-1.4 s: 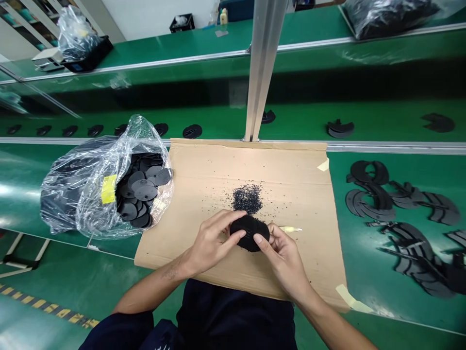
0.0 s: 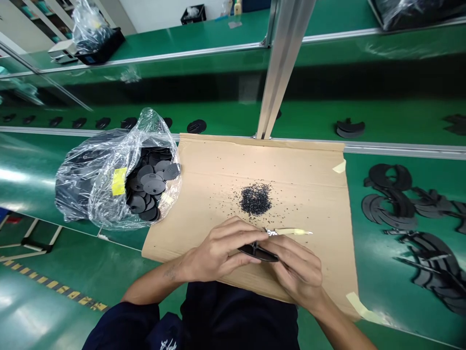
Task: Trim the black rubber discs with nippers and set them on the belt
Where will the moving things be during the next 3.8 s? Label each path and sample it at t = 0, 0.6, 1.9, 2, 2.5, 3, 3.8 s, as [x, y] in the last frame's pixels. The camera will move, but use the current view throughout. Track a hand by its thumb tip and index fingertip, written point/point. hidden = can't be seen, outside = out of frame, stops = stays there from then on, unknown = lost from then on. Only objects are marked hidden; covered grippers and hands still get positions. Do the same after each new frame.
black rubber disc: [258, 253] [256, 254] [237, 237] [238, 237] [232, 224] [247, 222] [248, 235]
yellow-handled nippers: [284, 231] [284, 231] [266, 244] [266, 242] [267, 226] [275, 226] [273, 235]
left hand: [259, 257]/[272, 234] [259, 257]/[270, 243] [244, 243]/[250, 230] [244, 242]/[250, 230] [242, 229]/[248, 216] [245, 224]/[244, 217] [243, 229]/[256, 219]
right hand: [268, 250]/[258, 243] [266, 254]/[256, 245] [265, 248]/[258, 228] [265, 246]/[259, 228] [264, 229]/[260, 218] [267, 227]/[267, 217] [274, 229]/[264, 218]

